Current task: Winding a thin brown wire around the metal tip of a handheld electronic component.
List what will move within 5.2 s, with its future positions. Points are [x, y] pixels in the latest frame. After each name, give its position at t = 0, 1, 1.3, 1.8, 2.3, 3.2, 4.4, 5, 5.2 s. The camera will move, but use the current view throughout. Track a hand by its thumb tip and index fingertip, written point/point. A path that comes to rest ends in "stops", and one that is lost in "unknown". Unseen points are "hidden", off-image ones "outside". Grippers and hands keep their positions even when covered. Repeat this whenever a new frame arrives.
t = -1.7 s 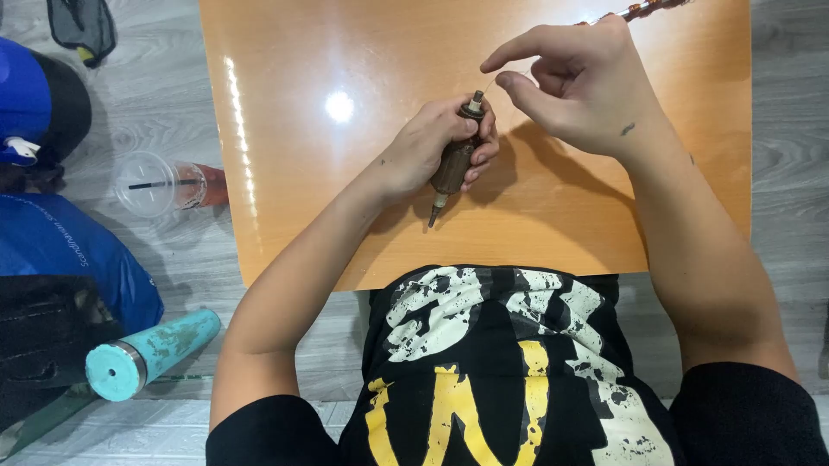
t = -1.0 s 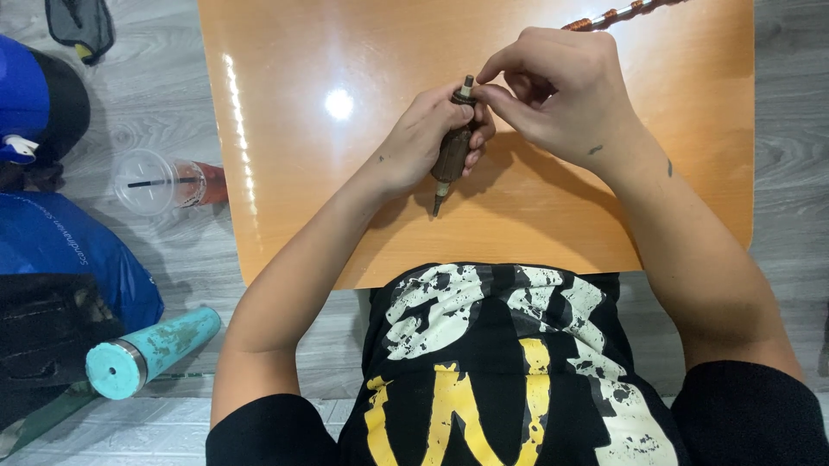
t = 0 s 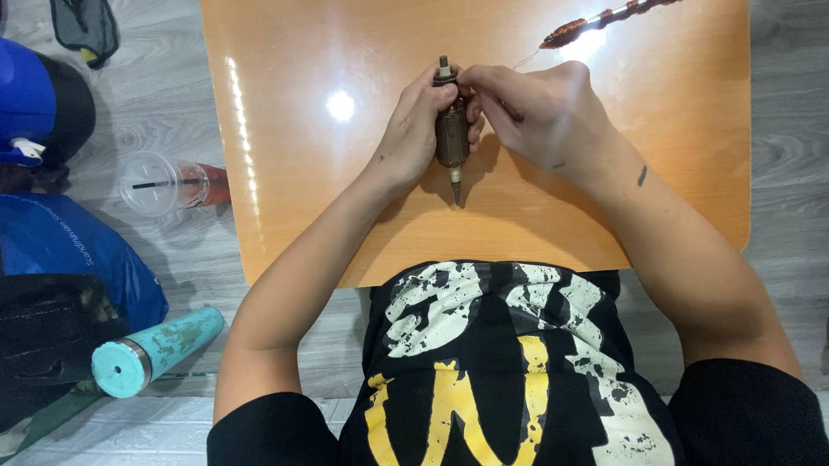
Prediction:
thin brown copper wire: [521, 63] [513, 73] stops
left hand: [457, 84]/[470, 97] [433, 81]/[464, 100] [437, 83]/[465, 97] [447, 89]/[465, 94] [448, 93]/[457, 99] [446, 98]/[451, 105] stops
right hand: [481, 84]/[467, 79] [473, 106]/[470, 109] [474, 111]/[466, 113] [470, 118]/[457, 111] [462, 127]/[449, 117] stops

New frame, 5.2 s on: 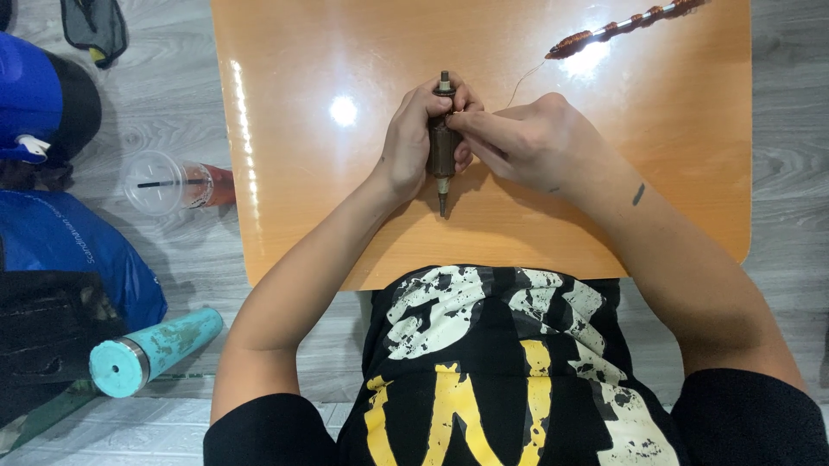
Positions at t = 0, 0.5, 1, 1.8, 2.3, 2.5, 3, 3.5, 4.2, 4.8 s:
brown motor armature with metal shaft: [443, 145] [442, 144] [441, 143] [443, 143] [448, 145] [449, 146] [449, 146] [456, 149] [458, 153] [455, 161]
thin brown copper wire: [517, 85] [516, 85] [516, 85] [517, 82] [521, 82] [522, 82] [523, 78] [526, 76] [511, 101] [509, 102]
left hand: [453, 103]/[457, 111] [453, 101]/[457, 110] [453, 105]/[455, 110] [455, 108]/[468, 100] [461, 119]/[476, 105] [463, 120]/[474, 106] [464, 122]/[477, 108] [469, 129]/[485, 118] [477, 131]/[490, 122] [474, 146]/[485, 134]
right hand: [470, 133]/[454, 128] [466, 135]/[452, 128] [468, 133]/[454, 125] [473, 122]/[460, 121] [482, 119]/[476, 116] [486, 118]/[480, 114] [487, 110]/[484, 107] [492, 102]/[493, 105] [496, 96]/[498, 98] [494, 106]/[476, 79]

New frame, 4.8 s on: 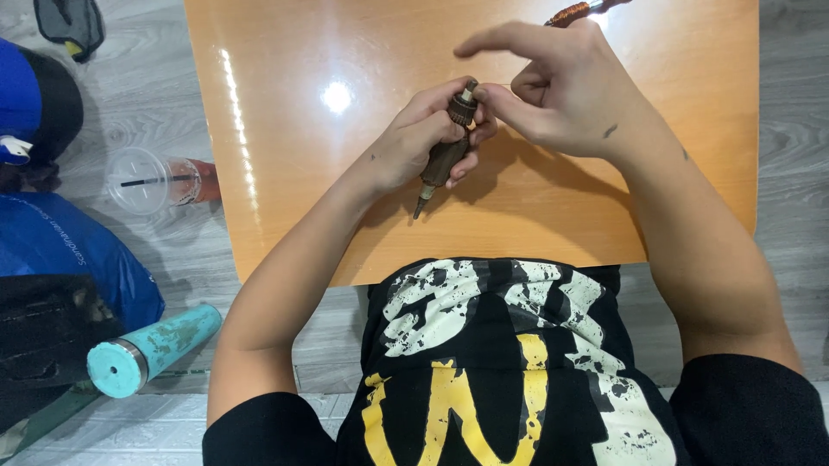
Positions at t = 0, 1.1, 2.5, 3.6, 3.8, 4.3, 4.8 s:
left hand: [464, 134]/[475, 121] [462, 119]/[496, 111] [468, 113]/[491, 119] [465, 139]/[502, 117] [458, 135]/[486, 109] [470, 140]/[446, 126] [477, 136]/[472, 123]
right hand: [484, 90]/[464, 62] [486, 83]/[473, 86] [481, 89]/[472, 93] [489, 86]/[475, 90] [486, 86]/[474, 92] [488, 88]/[475, 95] [481, 90]/[474, 99]

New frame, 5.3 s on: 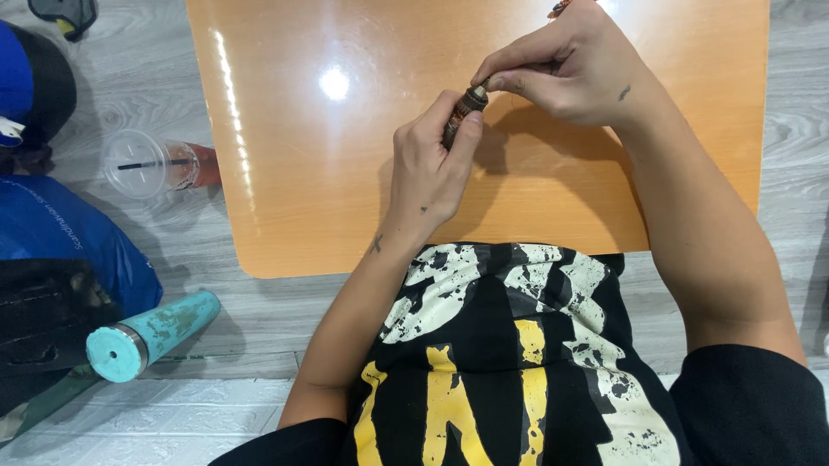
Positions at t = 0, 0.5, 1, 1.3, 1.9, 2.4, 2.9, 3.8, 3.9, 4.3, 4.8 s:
brown motor armature with metal shaft: [459, 123] [455, 125] [453, 127] [453, 127] [448, 129] [450, 131] [451, 131] [460, 133] [456, 138] [461, 142] [470, 149]
left hand: [476, 109]/[478, 124] [465, 116]/[472, 124] [467, 123]/[466, 135] [461, 120]/[469, 132] [462, 118]/[460, 138] [472, 127]/[473, 127] [470, 120]/[468, 133] [454, 111]/[468, 136] [441, 112]/[473, 136] [458, 133]/[485, 130] [478, 122]/[494, 133]
right hand: [489, 76]/[479, 84] [485, 81]/[477, 88] [487, 82]/[476, 86] [483, 85]/[475, 91] [482, 86]/[472, 90] [483, 85]/[476, 90] [483, 87]/[475, 89] [481, 90]/[474, 90] stops

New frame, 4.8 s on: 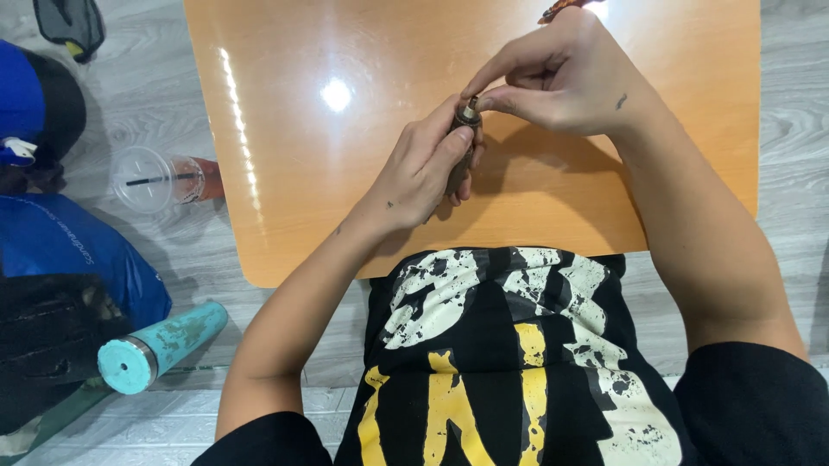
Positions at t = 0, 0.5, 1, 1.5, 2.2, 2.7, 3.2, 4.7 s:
brown motor armature with metal shaft: [461, 153] [445, 84] [440, 75] [440, 80] [442, 82] [430, 77] [438, 76] [444, 85]
thin brown copper wire: hidden [493, 14] [484, 34] [481, 52] [475, 47] [469, 53] [473, 47] [485, 33]
left hand: [467, 127]/[483, 136] [434, 16]/[461, 43] [429, 19]/[450, 39] [432, 34]/[455, 48] [434, 36]/[448, 54] [421, 32]/[441, 40] [431, 30]/[442, 54] [441, 43]/[457, 62]
right hand: [471, 100]/[473, 95] [477, 11]/[466, 19] [464, 31]/[451, 30] [462, 51]/[453, 51] [461, 49]/[456, 53] [458, 54]/[451, 59] [453, 44]/[456, 46] [471, 31]/[462, 26]

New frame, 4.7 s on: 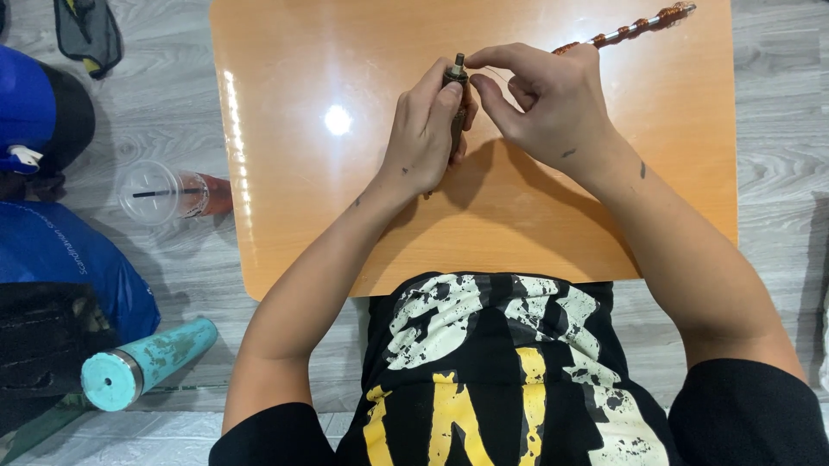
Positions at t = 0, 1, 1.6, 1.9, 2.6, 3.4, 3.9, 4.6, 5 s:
brown motor armature with metal shaft: [456, 119] [454, 121] [454, 122] [456, 121] [453, 122] [452, 122] [453, 121] [473, 131] [477, 132]
thin brown copper wire: [495, 75] [485, 91] [483, 89] [485, 80] [479, 92] [486, 105] [490, 105] hidden hidden
left hand: [456, 82]/[469, 99] [449, 77]/[461, 96] [452, 80]/[467, 93] [455, 77]/[468, 93] [449, 79]/[462, 95] [447, 75]/[463, 97] [457, 80]/[470, 96] [477, 102]/[489, 112] [481, 109]/[483, 127]
right hand: [482, 73]/[474, 68] [460, 94]/[462, 86] [466, 85]/[463, 88] [470, 83]/[471, 86] [465, 93]/[463, 95] [471, 98]/[459, 96] [477, 100]/[457, 99] [496, 93]/[483, 49] [493, 94]/[466, 80]

